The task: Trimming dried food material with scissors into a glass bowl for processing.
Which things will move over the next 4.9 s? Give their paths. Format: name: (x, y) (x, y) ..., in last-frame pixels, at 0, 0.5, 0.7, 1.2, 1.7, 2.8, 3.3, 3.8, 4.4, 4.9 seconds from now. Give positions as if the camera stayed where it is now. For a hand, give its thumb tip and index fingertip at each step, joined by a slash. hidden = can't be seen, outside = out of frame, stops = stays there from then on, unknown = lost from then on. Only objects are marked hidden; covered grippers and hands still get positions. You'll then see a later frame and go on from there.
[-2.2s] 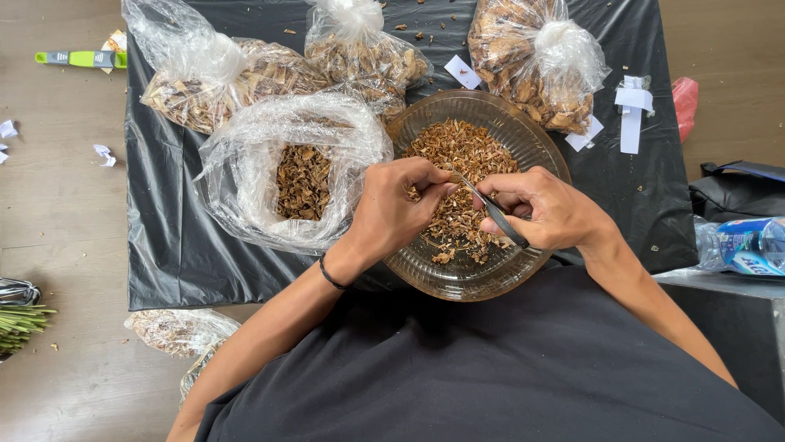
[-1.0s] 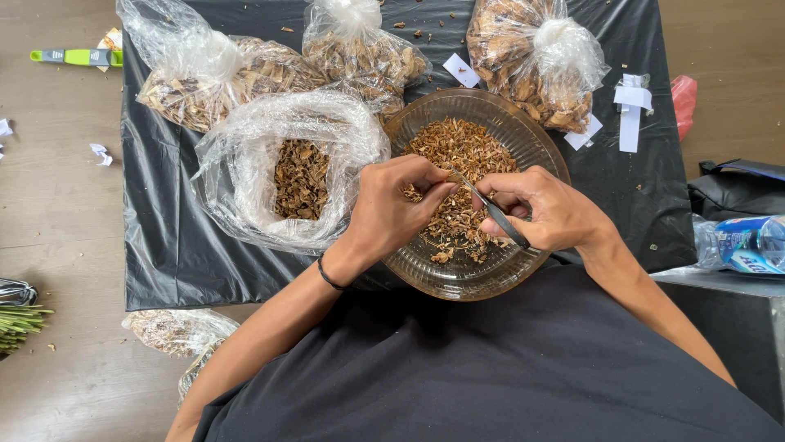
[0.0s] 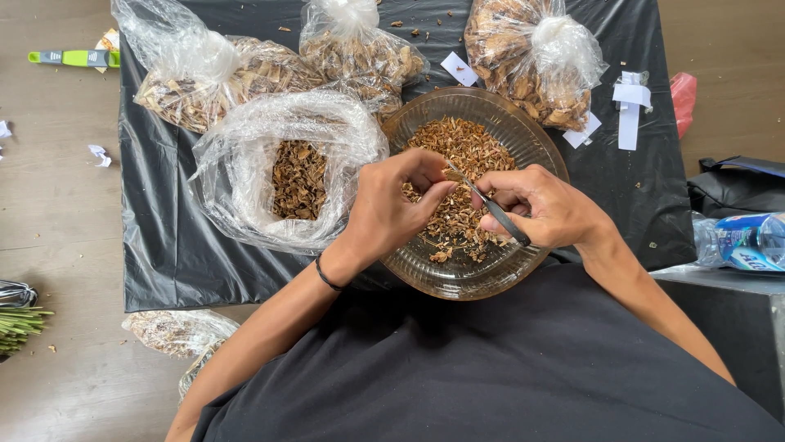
left hand: (446, 181)/(450, 167) (448, 187)/(444, 173) (449, 185)/(452, 178) (445, 186)/(452, 189) (441, 182)/(446, 188) (444, 186)/(448, 192) (441, 182)/(446, 193) (446, 185)/(448, 190) (449, 187)/(445, 198) (452, 188)/(443, 199)

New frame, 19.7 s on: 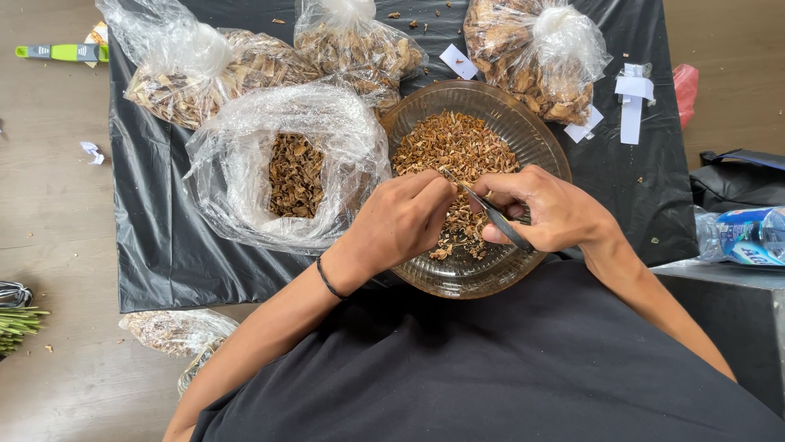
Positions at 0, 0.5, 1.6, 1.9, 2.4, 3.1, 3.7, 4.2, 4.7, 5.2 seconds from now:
black-handled scissors: (491, 211) (491, 207) (489, 212) (486, 210) (487, 212) (491, 204) (516, 155) (512, 161) stops
left hand: (442, 193)/(446, 203) (441, 186)/(448, 194) (434, 188)/(450, 196) (435, 188)/(447, 197) (432, 191)/(459, 191) (442, 192)/(456, 196) (301, 123)/(301, 142) (317, 206)/(310, 135) (280, 158)/(280, 158) (279, 148)/(289, 150)
right hand: (482, 233)/(477, 218) (483, 231)/(477, 216) (482, 237)/(476, 224) (483, 234)/(476, 219) (482, 236)/(474, 219) (477, 223)/(473, 206) (500, 174)/(500, 151) (492, 181)/(494, 156) stops

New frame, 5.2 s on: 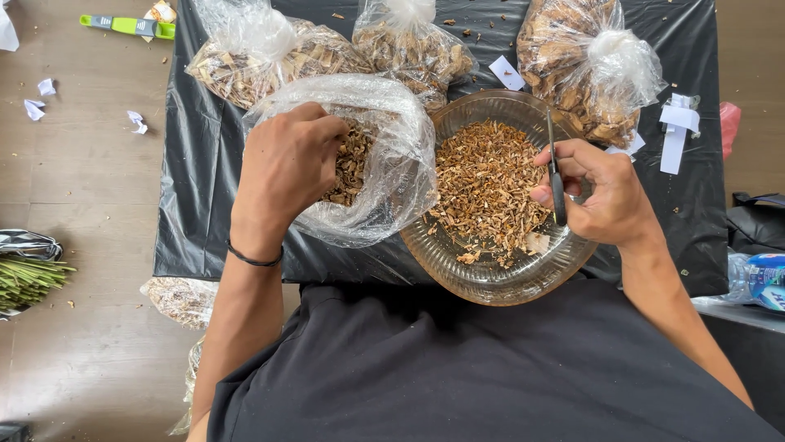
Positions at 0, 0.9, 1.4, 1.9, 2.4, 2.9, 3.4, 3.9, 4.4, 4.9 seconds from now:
black-handled scissors: (554, 173) (554, 174) (554, 174) (553, 174) (553, 176) (539, 213) (525, 213) (529, 213) (530, 219) (524, 217)
pinch of dried brown pieces: hidden hidden (332, 142) (345, 150) (372, 147) (472, 162) (493, 172) (494, 178) (495, 188) (488, 186)
left hand: (332, 135)/(341, 138) (332, 167)/(337, 171) (335, 153)/(347, 129) (334, 159)/(339, 161) (368, 149)/(367, 149) (477, 166)/(463, 165) (498, 175)/(484, 178) (500, 182)/(491, 175) (488, 192)/(489, 193) (481, 188)/(484, 191)
right hand: (535, 190)/(538, 166) (535, 190)/(538, 166) (533, 192)/(539, 167) (531, 191)/(538, 165) (533, 194)/(538, 167) (520, 231)/(517, 208) (508, 233)/(508, 215) (516, 235)/(519, 224) (520, 242)/(519, 229) (514, 237)/(512, 228)

